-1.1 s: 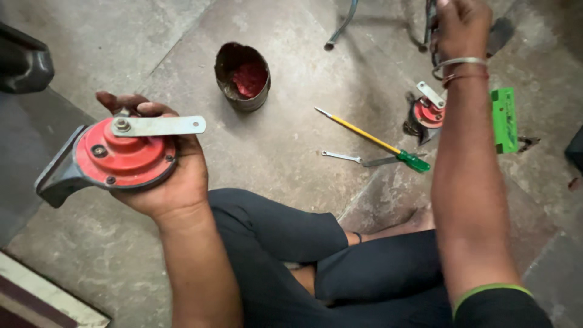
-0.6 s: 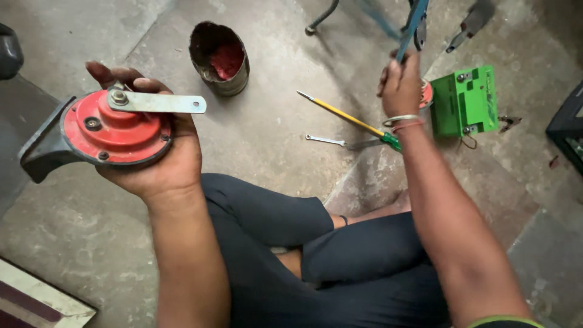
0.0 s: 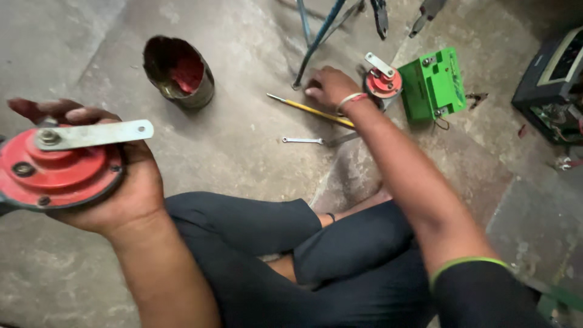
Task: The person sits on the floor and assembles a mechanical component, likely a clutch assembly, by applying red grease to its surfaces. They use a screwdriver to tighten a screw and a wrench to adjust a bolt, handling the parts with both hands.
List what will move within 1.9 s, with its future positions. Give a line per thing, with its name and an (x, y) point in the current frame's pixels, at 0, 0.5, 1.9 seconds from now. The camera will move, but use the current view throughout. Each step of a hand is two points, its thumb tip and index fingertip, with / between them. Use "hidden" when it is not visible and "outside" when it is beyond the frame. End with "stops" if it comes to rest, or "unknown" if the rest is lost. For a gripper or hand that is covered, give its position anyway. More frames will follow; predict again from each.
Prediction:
red horn with metal bracket: (53, 166) (67, 156) (81, 149)
red horn with metal bracket: (383, 83) (383, 83) (398, 55)
yellow screwdriver with green handle: (321, 113) (327, 90) (327, 106)
flat metal file: (343, 139) (346, 129) (321, 128)
left hand: (14, 157)/(34, 123) (28, 145)/(48, 116) (46, 139)/(67, 114)
right hand: (311, 95)/(313, 86) (343, 117)/(342, 108) (396, 58)/(415, 56)

